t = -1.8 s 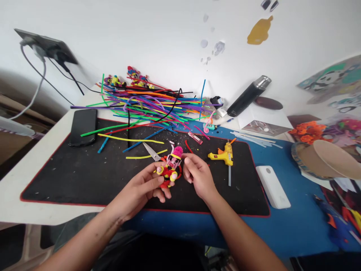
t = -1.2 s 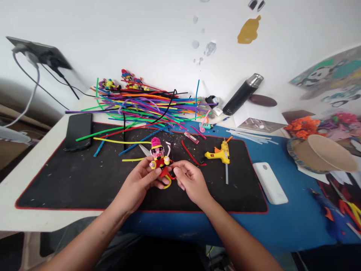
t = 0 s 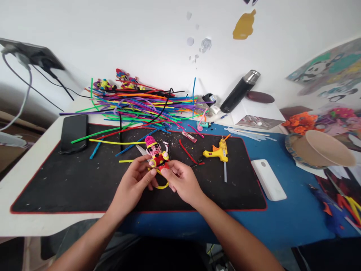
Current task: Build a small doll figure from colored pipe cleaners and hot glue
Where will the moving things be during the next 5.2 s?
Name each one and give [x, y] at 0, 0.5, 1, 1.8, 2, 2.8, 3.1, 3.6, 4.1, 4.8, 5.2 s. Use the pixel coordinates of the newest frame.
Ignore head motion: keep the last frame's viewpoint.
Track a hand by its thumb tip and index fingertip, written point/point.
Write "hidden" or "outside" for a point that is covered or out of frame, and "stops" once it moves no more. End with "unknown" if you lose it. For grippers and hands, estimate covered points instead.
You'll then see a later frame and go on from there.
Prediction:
pipe cleaner doll with pink hat and red body: [156, 156] [155, 156] [155, 156] [156, 158] [156, 158] [154, 159] [154, 159] [153, 161] [150, 161] stops
left hand: [158, 169]/[154, 158] [153, 175]/[150, 171] [152, 171]/[159, 164] [152, 168]/[155, 167] [154, 169]/[155, 166] [153, 166]/[154, 163] [153, 167]/[151, 155] [154, 178]/[152, 171] [154, 173]/[155, 165] [153, 170]/[156, 163] [152, 169]/[155, 163]
right hand: [161, 168]/[161, 172] [158, 170]/[162, 174] [156, 173]/[161, 175] [155, 174]/[161, 175] [155, 175]/[161, 176] [153, 177]/[159, 177] [155, 176]/[159, 176] [153, 176]/[158, 176] [153, 177]/[157, 176] [152, 177]/[155, 175] [149, 179]/[153, 175]

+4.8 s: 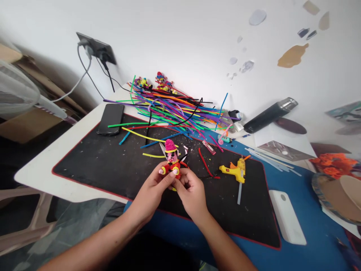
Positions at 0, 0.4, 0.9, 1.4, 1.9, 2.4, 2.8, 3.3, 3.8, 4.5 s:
pipe cleaner doll with pink hat and red body: [171, 161] [173, 160] [155, 156] [162, 162] [166, 166] [169, 167] [175, 159] [189, 152] [195, 156] [183, 137]
left hand: [177, 171]/[178, 165] [176, 170]/[178, 164] [155, 166]/[160, 166] [157, 171]/[166, 172] [162, 175]/[168, 180] [163, 177]/[169, 182] [172, 170]/[176, 171] [187, 157]/[186, 162] [192, 159]/[196, 160] [184, 143]/[182, 153]
right hand: [171, 177]/[173, 176] [169, 178]/[171, 175] [185, 171]/[180, 169] [178, 174]/[178, 163] [174, 175]/[172, 173] [172, 177]/[172, 181] [182, 170]/[181, 180] [188, 161]/[190, 167] [191, 154]/[195, 164] [190, 155]/[192, 145]

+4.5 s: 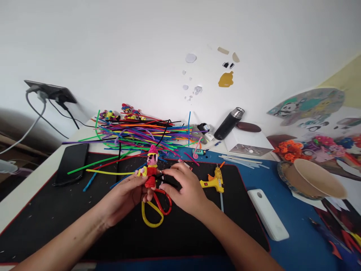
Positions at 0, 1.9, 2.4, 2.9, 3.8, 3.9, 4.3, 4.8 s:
pipe cleaner doll with pink hat and red body: [151, 168] [154, 180] [163, 215] [163, 204] [162, 157] [160, 157] [168, 164] [171, 169]
left hand: [150, 175]/[152, 185] [148, 194]/[154, 190] [140, 205]/[149, 174] unknown
right hand: [161, 184]/[161, 173] [158, 190]/[161, 195] [157, 211]/[160, 210] [157, 202]/[161, 206] [181, 150]/[173, 156] [183, 150]/[176, 154] [183, 154]/[177, 159] [180, 156]/[180, 165]

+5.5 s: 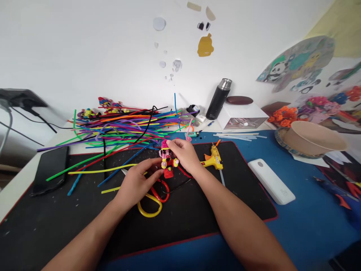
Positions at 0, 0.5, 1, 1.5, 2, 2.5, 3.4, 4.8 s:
pipe cleaner doll with pink hat and red body: [167, 158] [168, 159] [168, 162] [167, 163] [167, 164] [167, 164] [167, 158] [137, 145]
left hand: [163, 170]/[164, 160] [163, 171]/[161, 156] [163, 173]/[167, 160] [163, 174]/[167, 162] [164, 175]/[168, 165] [163, 174]/[168, 165] [160, 164]/[158, 156] [149, 154]/[143, 152]
right hand: [166, 140]/[172, 152] [166, 141]/[171, 153] [163, 144]/[165, 155] [162, 145]/[164, 156] [161, 148]/[161, 157] [161, 147]/[161, 157] [166, 139]/[169, 150] [147, 154]/[150, 160]

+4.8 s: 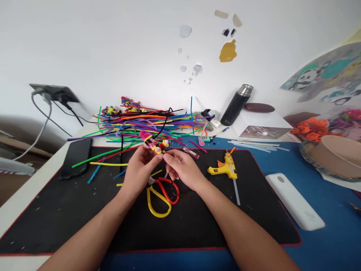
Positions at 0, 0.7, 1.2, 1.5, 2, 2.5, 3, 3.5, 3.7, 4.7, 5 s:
pipe cleaner doll with pink hat and red body: [154, 144] [158, 146] [159, 145] [162, 144] [157, 144] [160, 142] [157, 140] [158, 142] [160, 142] [159, 145] [159, 145]
left hand: [165, 154]/[158, 151] [162, 155]/[158, 156] [162, 156]/[161, 157] [167, 156]/[165, 160] [165, 157]/[165, 156] [164, 155]/[164, 155] [160, 152]/[159, 152] [156, 151]/[160, 151] [159, 153]/[163, 152] [162, 155]/[162, 155] [162, 155]/[161, 156]
right hand: [164, 153]/[164, 160] [168, 149]/[172, 166] [164, 153]/[166, 162] [162, 155]/[168, 161] [161, 159]/[164, 160] [162, 158]/[163, 160] [164, 157]/[163, 158] [166, 155]/[166, 150] stops

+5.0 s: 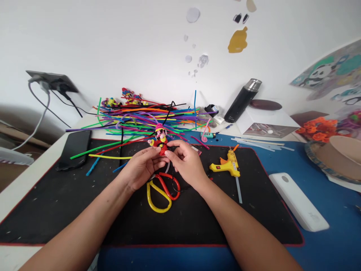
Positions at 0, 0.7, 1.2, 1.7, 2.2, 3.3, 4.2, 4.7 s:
pipe cleaner doll with pink hat and red body: [161, 139] [161, 138] [159, 138] [159, 138] [162, 138] [163, 135] [179, 151] [171, 150]
left hand: [163, 149]/[163, 151] [163, 149]/[162, 150] [163, 147]/[160, 150] [164, 147]/[162, 149] [167, 148]/[163, 150] [164, 147]/[161, 149] [175, 159]/[174, 156] [173, 158]/[171, 153]
right hand: [166, 152]/[167, 147] [166, 152]/[167, 147] [166, 154]/[163, 145] [164, 159]/[161, 143] [165, 158]/[161, 143] [185, 135]/[181, 134] [188, 131]/[190, 146] [180, 136]/[186, 150]

